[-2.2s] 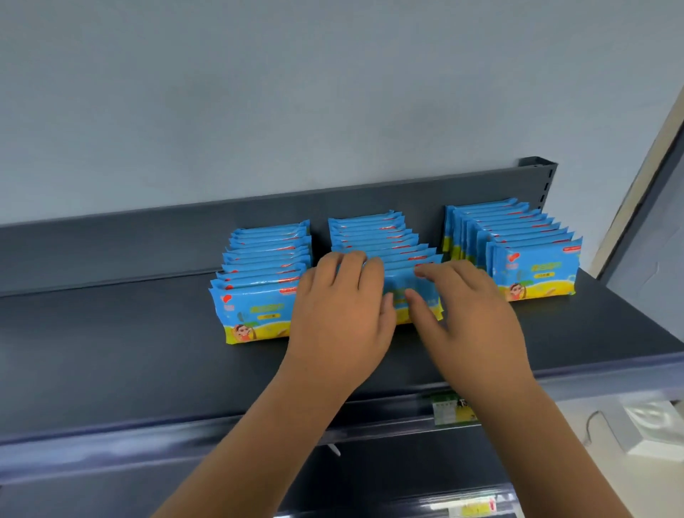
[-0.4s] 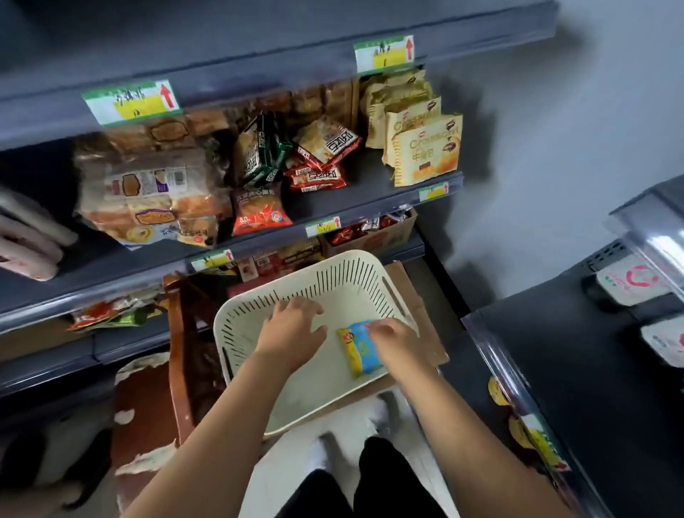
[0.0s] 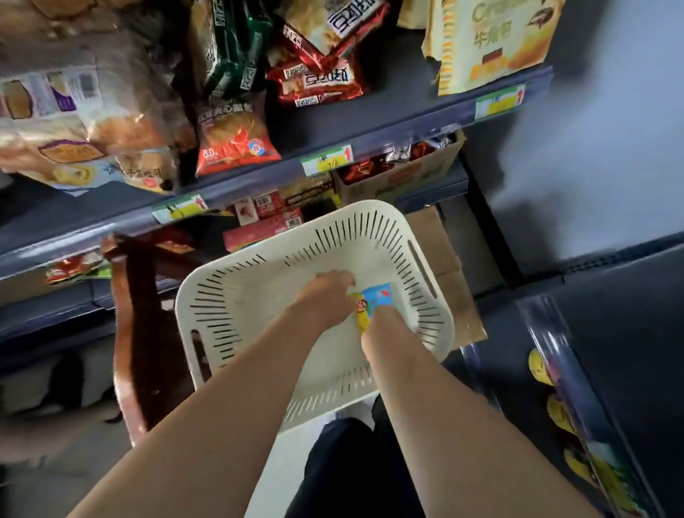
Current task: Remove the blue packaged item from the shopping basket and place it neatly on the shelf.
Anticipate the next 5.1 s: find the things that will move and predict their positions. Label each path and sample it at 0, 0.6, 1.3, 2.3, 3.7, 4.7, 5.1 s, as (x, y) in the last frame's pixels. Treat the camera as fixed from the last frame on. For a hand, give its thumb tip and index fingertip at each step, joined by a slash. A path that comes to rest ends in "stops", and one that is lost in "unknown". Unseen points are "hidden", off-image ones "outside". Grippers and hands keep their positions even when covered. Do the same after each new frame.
blue and yellow wipes packet: (360, 320) (353, 288) (401, 285) hidden hidden hidden hidden
left hand: (351, 299)/(352, 283) (329, 288)/(328, 278) (320, 293)/(312, 242) unknown

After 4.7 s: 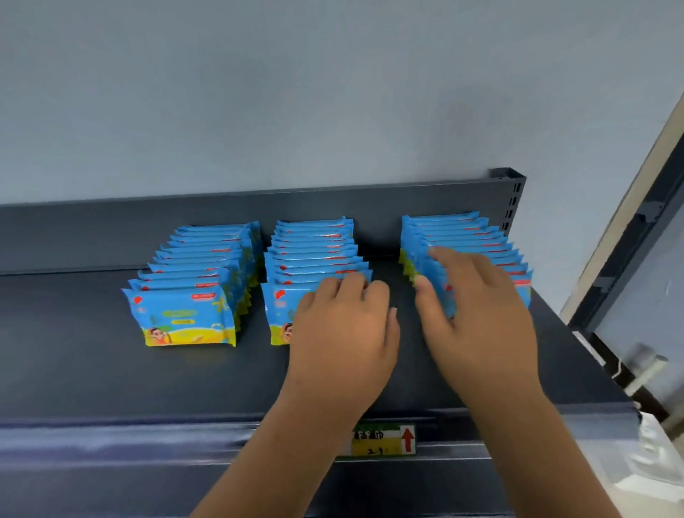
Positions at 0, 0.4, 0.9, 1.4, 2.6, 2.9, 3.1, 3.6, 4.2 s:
left hand: (391, 305)/(375, 302) (209, 290)/(215, 289) (107, 258)/(140, 267) (125, 250)/(171, 255) (128, 246)/(176, 251) (131, 244)/(180, 251) (128, 244)/(177, 251) (127, 244)/(177, 252) (122, 243)/(170, 248)
right hand: (426, 278)/(436, 255) (250, 267)/(247, 255) (201, 260)/(236, 250) (212, 245)/(203, 252) (213, 245)/(202, 247) (211, 236)/(221, 234) (206, 241)/(208, 235) (208, 244)/(228, 230) (216, 238)/(221, 227)

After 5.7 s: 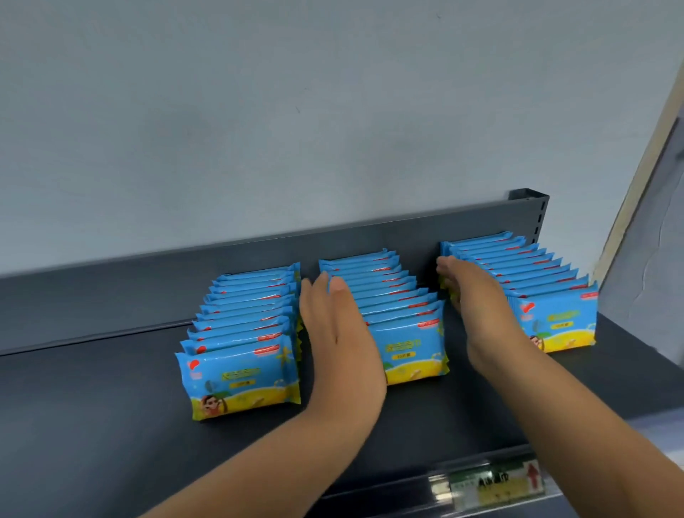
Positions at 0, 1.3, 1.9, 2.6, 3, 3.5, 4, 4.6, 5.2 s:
left hand: (339, 276)/(327, 263) (325, 287)/(352, 283) (324, 274)/(364, 276) (328, 276)/(354, 278) (353, 268)/(342, 269) (332, 275)/(347, 274) (316, 281)/(333, 278) (371, 283)/(366, 278) (366, 276)/(367, 280)
right hand: (444, 260)/(438, 257) (415, 259)/(388, 281) (404, 259)/(382, 278) (407, 253)/(382, 275) (401, 258)/(381, 279) (405, 258)/(383, 277) (421, 260)/(405, 257) (442, 259)/(421, 252) (421, 257)/(410, 263)

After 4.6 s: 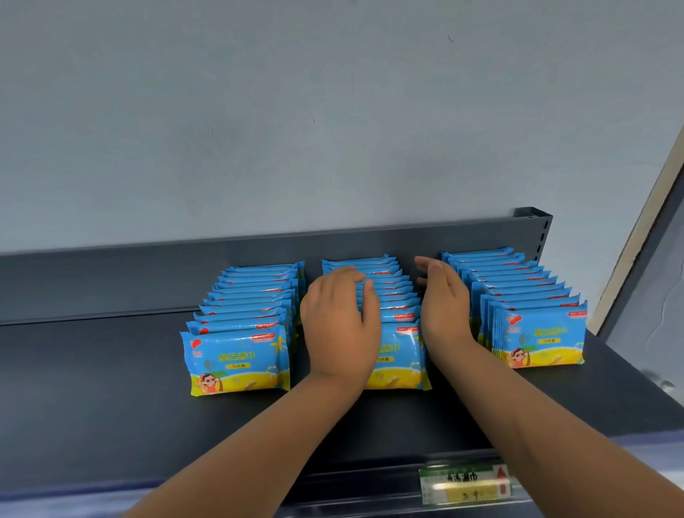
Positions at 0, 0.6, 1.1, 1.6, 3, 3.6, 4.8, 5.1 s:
left hand: (363, 284)/(361, 279) (360, 277)/(361, 281) (372, 297)/(365, 282) (441, 293)/(425, 275) (474, 279)/(500, 284) (481, 263)/(479, 271) (478, 259)/(482, 264) (461, 260)/(478, 265)
right hand: (436, 268)/(417, 260) (414, 264)/(404, 268) (394, 273)/(393, 255) (458, 266)/(455, 254) (559, 263)/(521, 278) (561, 259)/(521, 273) (570, 264)/(540, 274) (581, 262)/(558, 268)

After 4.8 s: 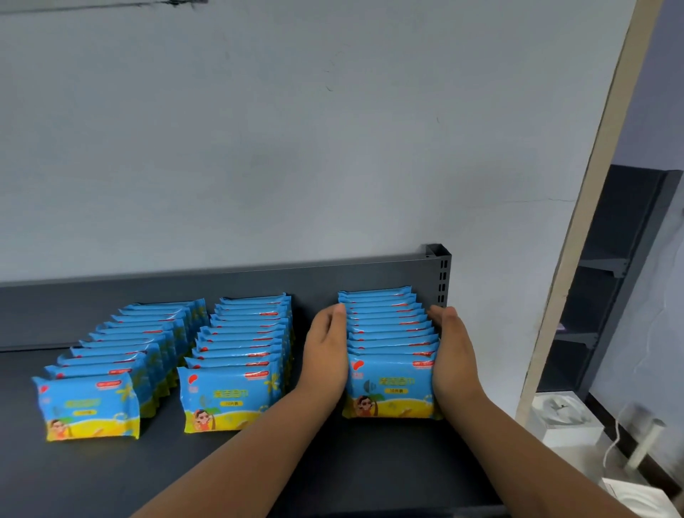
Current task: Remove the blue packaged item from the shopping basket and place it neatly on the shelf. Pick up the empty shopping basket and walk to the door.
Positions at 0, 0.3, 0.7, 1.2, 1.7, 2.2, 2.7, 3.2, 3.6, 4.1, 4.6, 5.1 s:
left hand: (342, 305)/(355, 308) (329, 305)/(350, 309) (370, 304)/(353, 289) (149, 389)/(126, 393) outside unknown
right hand: (438, 310)/(414, 319) (446, 309)/(426, 314) (414, 305)/(414, 290) (163, 381)/(192, 338) outside unknown

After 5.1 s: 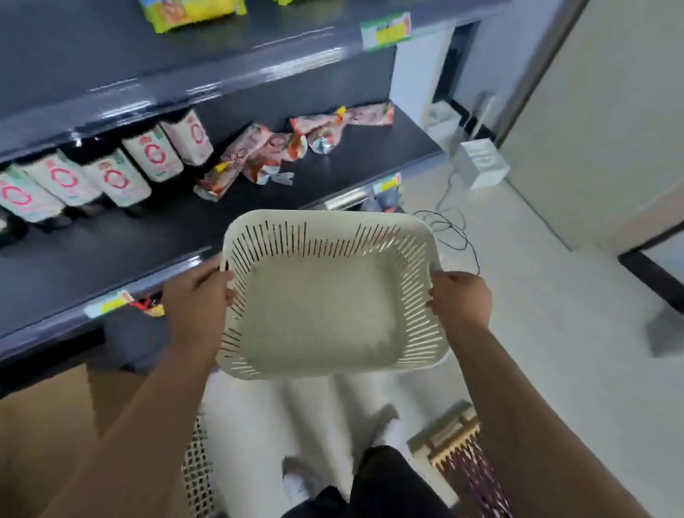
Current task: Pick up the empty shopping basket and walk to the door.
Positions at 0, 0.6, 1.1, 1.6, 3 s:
white slotted plastic basket: (331, 295) (537, 273) (677, 275) outside (674, 280)
left hand: (227, 274)/(232, 255) (485, 211)/(491, 195) (657, 192)/(669, 183) outside (666, 238)/(671, 239)
right hand: (439, 276)/(433, 294) (665, 325)/(669, 324) outside outside outside

